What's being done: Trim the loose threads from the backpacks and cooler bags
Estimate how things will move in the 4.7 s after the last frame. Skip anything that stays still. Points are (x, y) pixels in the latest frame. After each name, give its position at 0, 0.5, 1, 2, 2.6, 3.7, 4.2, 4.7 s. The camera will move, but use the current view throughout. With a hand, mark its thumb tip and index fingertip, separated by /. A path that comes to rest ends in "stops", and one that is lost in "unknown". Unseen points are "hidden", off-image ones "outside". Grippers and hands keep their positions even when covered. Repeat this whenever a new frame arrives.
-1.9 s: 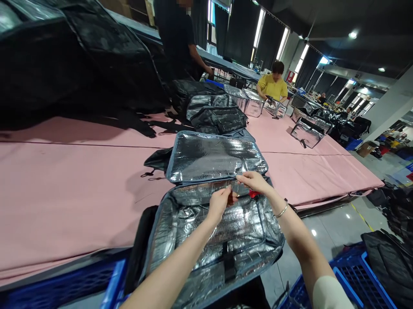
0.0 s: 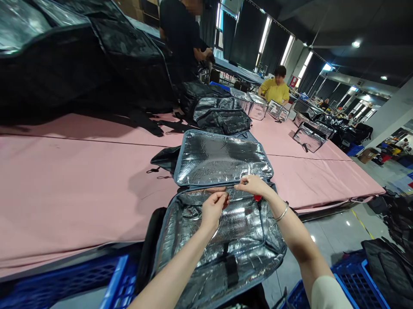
black thread snips with red end: (244, 182) (248, 181) (252, 180) (252, 178) (252, 179) (256, 180) (259, 177) (264, 175)
left hand: (230, 193)/(228, 197) (233, 195)/(231, 199) (241, 201)/(240, 199) (234, 183)/(235, 188) (235, 185)/(235, 190) (241, 186)/(241, 187) (244, 189)/(245, 190) (243, 187)/(243, 189)
right hand: (236, 187)/(243, 190) (240, 185)/(246, 190) (247, 183)/(250, 183) (255, 179)/(250, 178) (252, 182)/(248, 180) (254, 184)/(254, 184) (256, 179)/(256, 174) (256, 180)/(255, 179)

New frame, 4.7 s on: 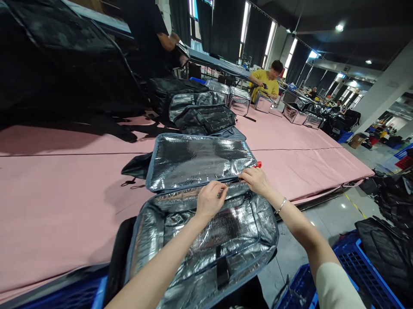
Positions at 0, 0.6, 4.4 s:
black cooler backpack with foil and grey lining: (203, 223) (202, 223) (200, 234)
black thread snips with red end: (248, 173) (248, 173) (227, 188)
right hand: (241, 180)/(239, 179) (241, 176)/(240, 177) (223, 192)/(223, 195)

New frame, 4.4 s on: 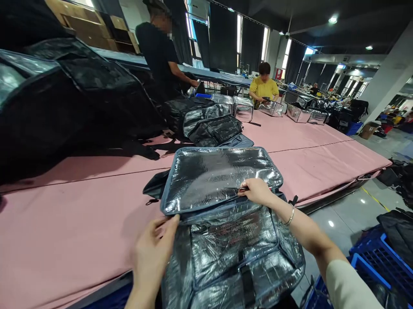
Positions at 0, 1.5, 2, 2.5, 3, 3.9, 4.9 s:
black cooler backpack with foil and grey lining: (226, 232) (226, 236) (224, 237) stops
black thread snips with red end: (243, 189) (255, 198) (258, 205) (253, 207) (256, 211) (248, 211) (256, 204)
right hand: (241, 193)/(241, 196) (258, 197)/(249, 199) (256, 207)/(255, 205) (250, 209)/(253, 207) (255, 213)/(256, 208) (248, 214)/(248, 211) (255, 205)/(251, 204)

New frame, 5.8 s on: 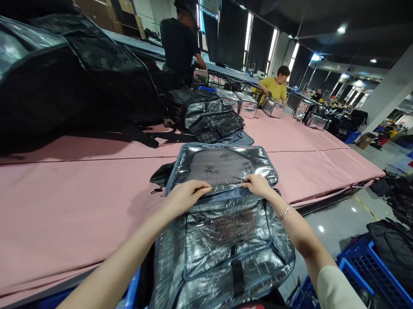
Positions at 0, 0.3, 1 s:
black thread snips with red end: (245, 180) (244, 181) (233, 184)
left hand: (211, 190)/(211, 193) (203, 193)/(204, 197) (177, 192)/(178, 192)
right hand: (242, 184)/(244, 187) (242, 185)/(245, 187) (228, 188)/(231, 190)

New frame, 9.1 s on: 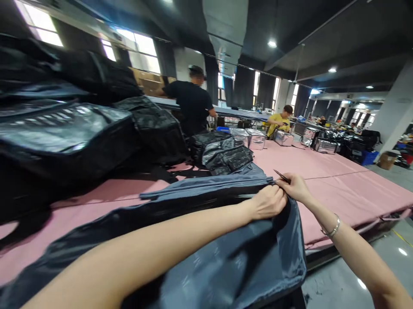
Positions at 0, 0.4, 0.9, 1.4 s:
black cooler backpack with foil and grey lining: (213, 249) (208, 251) (203, 256) (206, 257)
left hand: (282, 201)/(280, 201) (246, 198)/(243, 201) (130, 220)/(151, 214) (149, 195)/(144, 201)
right hand: (276, 182)/(276, 186) (274, 177)/(276, 181) (274, 175)/(275, 179) (275, 174)/(275, 178)

